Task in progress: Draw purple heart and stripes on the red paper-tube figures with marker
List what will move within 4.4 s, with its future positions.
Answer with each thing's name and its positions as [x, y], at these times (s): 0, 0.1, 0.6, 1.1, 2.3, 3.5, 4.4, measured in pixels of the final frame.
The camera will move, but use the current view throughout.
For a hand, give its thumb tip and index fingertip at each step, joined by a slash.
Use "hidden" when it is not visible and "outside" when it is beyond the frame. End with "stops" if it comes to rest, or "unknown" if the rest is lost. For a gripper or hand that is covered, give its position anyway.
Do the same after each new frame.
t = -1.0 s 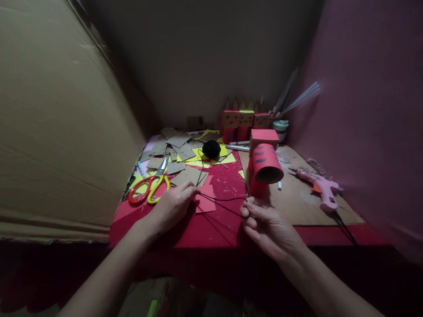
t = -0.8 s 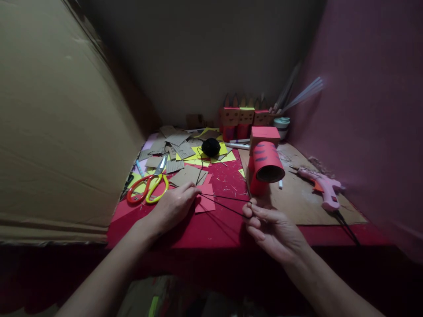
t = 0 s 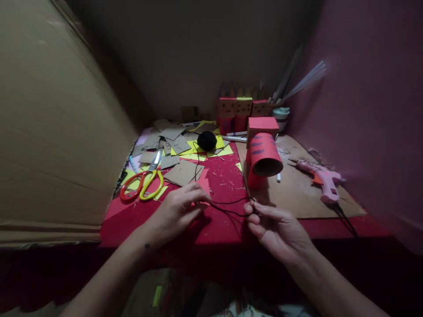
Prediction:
black yarn strand: [229, 206] [233, 207] [229, 204] [230, 190] [220, 190] [186, 165] [145, 137]
left hand: [203, 202]/[210, 205] [215, 211]/[222, 209] [200, 203]/[203, 208] [201, 176]/[207, 177] [188, 185]/[183, 186] [151, 140]/[150, 147] [69, 101]/[87, 113]
right hand: [251, 206]/[253, 204] [251, 206]/[253, 204] [259, 207]/[261, 204] [256, 213]/[260, 219] [254, 201]/[261, 198] [216, 189]/[211, 193] [179, 158]/[179, 161]

